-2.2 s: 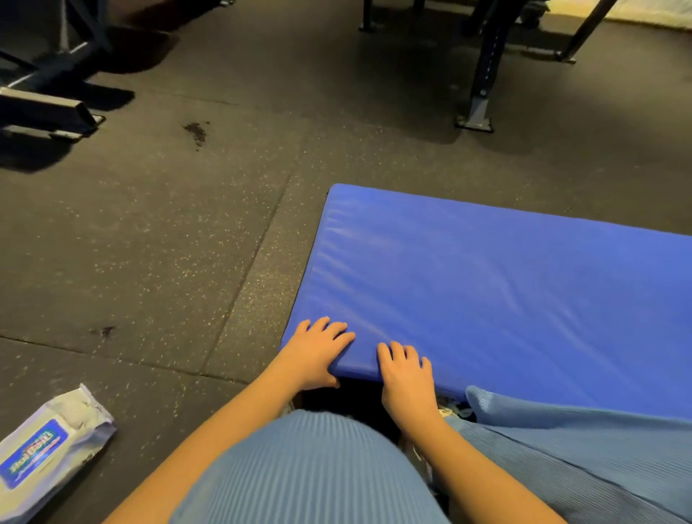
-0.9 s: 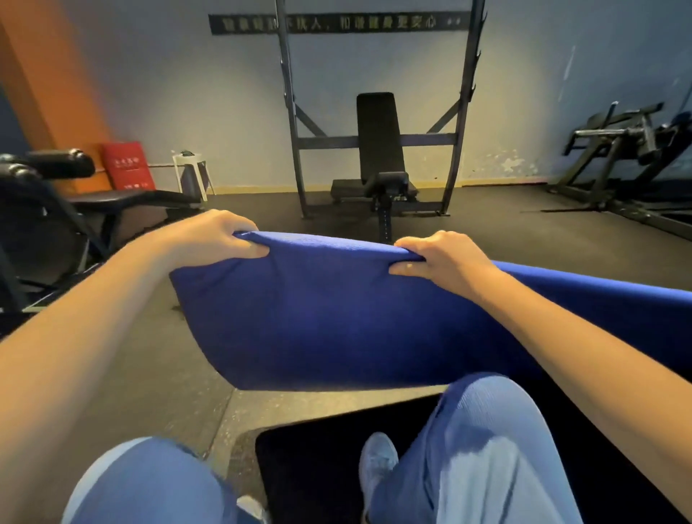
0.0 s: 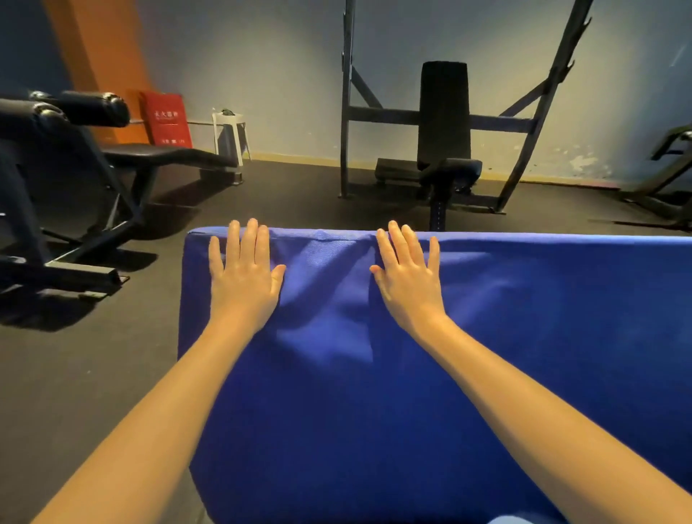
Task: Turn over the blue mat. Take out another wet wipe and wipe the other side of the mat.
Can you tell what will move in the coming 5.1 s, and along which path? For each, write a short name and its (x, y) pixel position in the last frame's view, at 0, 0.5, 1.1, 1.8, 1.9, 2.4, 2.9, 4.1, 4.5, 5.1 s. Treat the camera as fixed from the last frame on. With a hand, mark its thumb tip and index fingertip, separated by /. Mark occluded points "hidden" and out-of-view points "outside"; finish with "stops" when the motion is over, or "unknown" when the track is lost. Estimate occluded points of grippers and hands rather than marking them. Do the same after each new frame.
blue gym mat: (443, 373) (440, 382) (433, 407) (406, 421) (297, 422) stops
left hand: (277, 268)/(259, 228) (326, 429)/(327, 402) (320, 510)/(333, 457) (273, 523)/(282, 485) (271, 515)/(278, 490) outside outside outside outside outside
right hand: (375, 266)/(382, 235) (364, 439)/(368, 420) outside/(369, 462) outside/(339, 497) (324, 509)/(326, 488) (215, 502)/(211, 484) outside outside outside outside

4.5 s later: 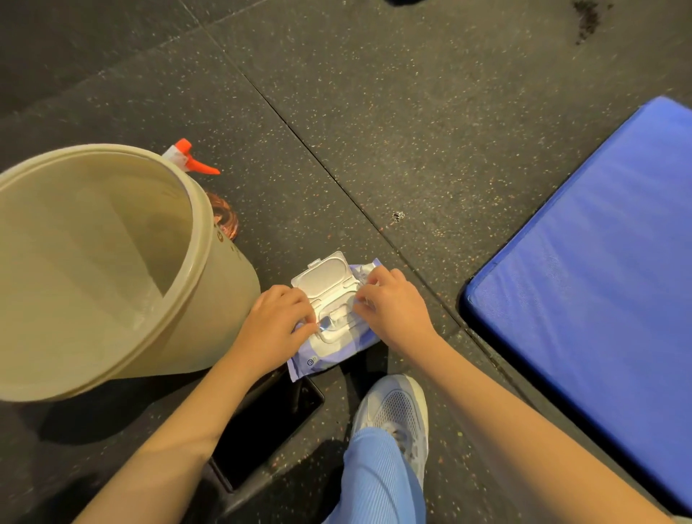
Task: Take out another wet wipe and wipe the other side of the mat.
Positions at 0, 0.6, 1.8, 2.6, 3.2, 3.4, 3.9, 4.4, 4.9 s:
blue gym mat: (613, 292) (613, 292) (613, 292) (613, 292) (613, 292) (613, 292) (613, 292) (613, 292) outside
white wet wipe: hidden hidden hidden (380, 271) (380, 287) (393, 287) (424, 266) (605, 285) (580, 331)
left hand: (320, 326)/(308, 329) (324, 319)/(323, 295) (320, 319)/(322, 296) (291, 318)/(309, 293) (336, 294)/(298, 254) (346, 299)/(339, 292) (349, 338)/(342, 310) (439, 299)/(431, 285) (501, 300)/(469, 279)
right hand: (361, 304)/(365, 305) (358, 339)/(358, 335) (346, 308)/(346, 309) (412, 255)/(396, 241) (417, 282)/(406, 280) (431, 282)/(423, 287) (463, 248)/(454, 256) (645, 226)/(641, 243) (614, 313)/(607, 304)

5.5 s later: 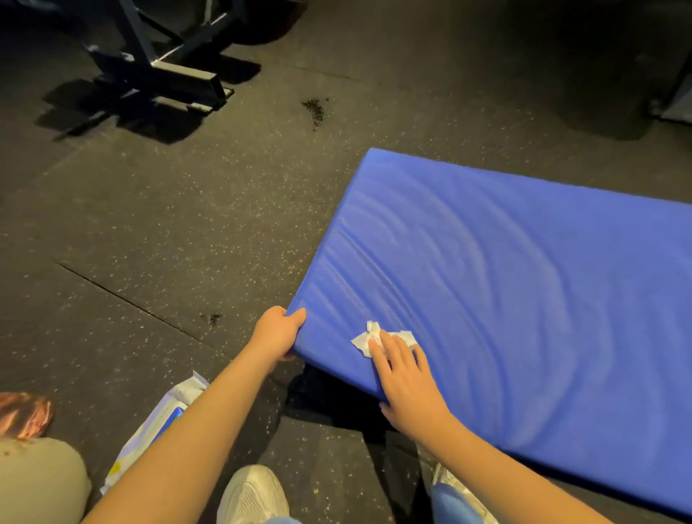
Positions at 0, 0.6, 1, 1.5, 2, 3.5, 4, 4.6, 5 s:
blue gym mat: (514, 319) (629, 330) (546, 319) (493, 298) (469, 296) (438, 297) stops
white wet wipe: (378, 340) (390, 330) (380, 359) (360, 378) (372, 324) (290, 346) (302, 352) (298, 313) (317, 302)
left hand: (302, 310)/(295, 323) (299, 296)/(296, 299) (293, 335)/(290, 335) (295, 326)/(302, 316) (292, 322)/(301, 314) (260, 330)/(288, 340) (279, 343)/(294, 340) (289, 347)/(294, 331) (309, 334)/(307, 315)
right hand: (389, 425)/(380, 351) (416, 374)/(403, 340) (403, 423)/(391, 388) (374, 383)/(364, 386) (380, 336)/(371, 345) (304, 351)/(300, 358) (315, 361)/(313, 369) (313, 328)/(302, 329) (331, 320)/(315, 314)

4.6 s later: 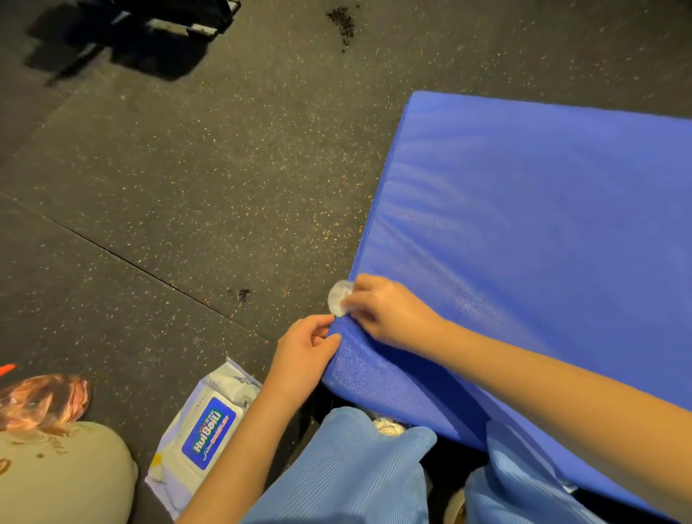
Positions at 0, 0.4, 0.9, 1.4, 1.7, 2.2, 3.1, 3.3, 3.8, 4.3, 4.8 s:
blue gym mat: (530, 286) (525, 282) (518, 275) (508, 267) (506, 266) (501, 262) (518, 235) (519, 232) (537, 211) (587, 183) (576, 168)
white wet wipe: (341, 297) (362, 281) (394, 246) (368, 231) (390, 211) (382, 194) (408, 191) (415, 175) (413, 136) (456, 96) (471, 8)
left hand: (332, 336)/(336, 317) (355, 321)/(350, 297) (366, 305)/(360, 274) (370, 296)/(361, 284) (374, 286)/(370, 263) (378, 272)/(374, 239) (403, 210)/(392, 191) (397, 191)/(381, 182) (405, 136)/(407, 138) (439, 44)/(457, 69) (448, 18)/(468, 36)
right hand: (359, 315)/(346, 315) (379, 305)/(359, 296) (401, 248)/(398, 245) (374, 242)/(369, 243) (401, 220)/(396, 222) (398, 211)/(390, 209) (430, 209)/(430, 197) (424, 193)/(427, 188) (415, 141)/(410, 146) (464, 104)/(453, 99) (480, 8)/(487, 17)

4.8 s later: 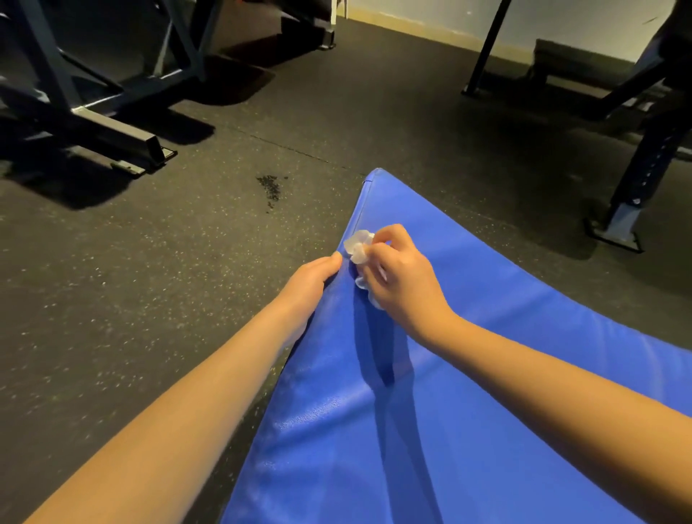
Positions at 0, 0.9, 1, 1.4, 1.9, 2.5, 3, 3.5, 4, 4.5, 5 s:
blue gym mat: (454, 394) (475, 367) (473, 366) (482, 368) (484, 375) (495, 385) (495, 391) (496, 394) (510, 397) (504, 406) (509, 415)
white wet wipe: (360, 256) (391, 237) (373, 258) (382, 234) (412, 218) (413, 241) (398, 266) (415, 262) (430, 267) (439, 275) (438, 281)
left hand: (343, 255)/(359, 269) (379, 215)/(379, 217) (374, 229)/(374, 227) (362, 246)/(368, 240) (377, 231)/(384, 226) (369, 243)/(367, 253) (368, 242)/(365, 257) (371, 252)/(358, 260) (370, 248)/(377, 234) (398, 248)/(395, 247) (400, 248)/(401, 250)
right hand: (367, 258)/(373, 265) (398, 240)/(391, 241) (377, 268)/(370, 265) (391, 241)/(387, 238) (422, 216)/(411, 212) (420, 242)/(412, 237) (403, 272)/(398, 268) (424, 262)/(417, 257) (439, 257)/(448, 258) (447, 273)/(446, 275) (446, 279)/(450, 276)

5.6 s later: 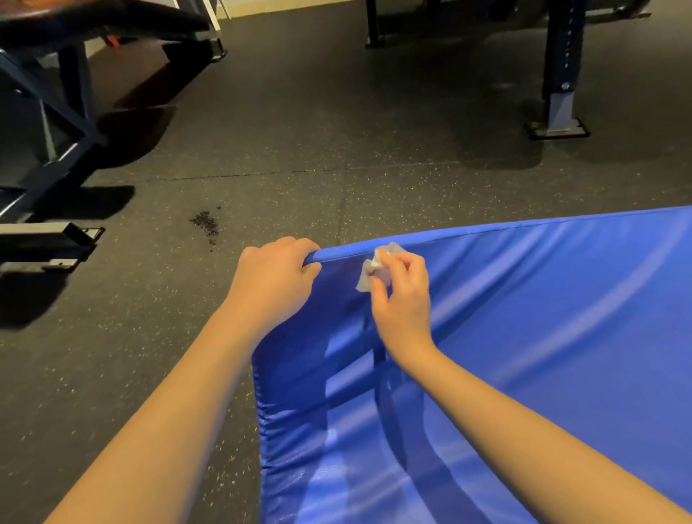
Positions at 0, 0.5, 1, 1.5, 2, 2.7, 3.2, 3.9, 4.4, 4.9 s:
blue gym mat: (481, 373) (476, 386) (467, 389) (460, 389) (458, 386) (445, 381) (434, 382) stops
white wet wipe: (376, 267) (372, 280) (366, 278) (374, 274) (347, 304) (352, 306) (340, 354) (321, 336) (304, 336) (327, 317)
left hand: (310, 253)/(318, 258) (319, 254)/(323, 256) (312, 259)/(319, 259) (310, 261)/(318, 260) (308, 263)/(316, 261) (302, 280)/(309, 245) (310, 370)/(308, 332) (310, 404)/(297, 366) stops
right hand: (382, 277)/(371, 264) (383, 274)/(384, 277) (372, 283)/(366, 276) (375, 281)/(368, 279) (350, 311)/(344, 314) (364, 311)/(363, 315) (354, 363)/(351, 366) (335, 340)/(330, 345) (321, 343)/(315, 346) (341, 319)/(335, 321)

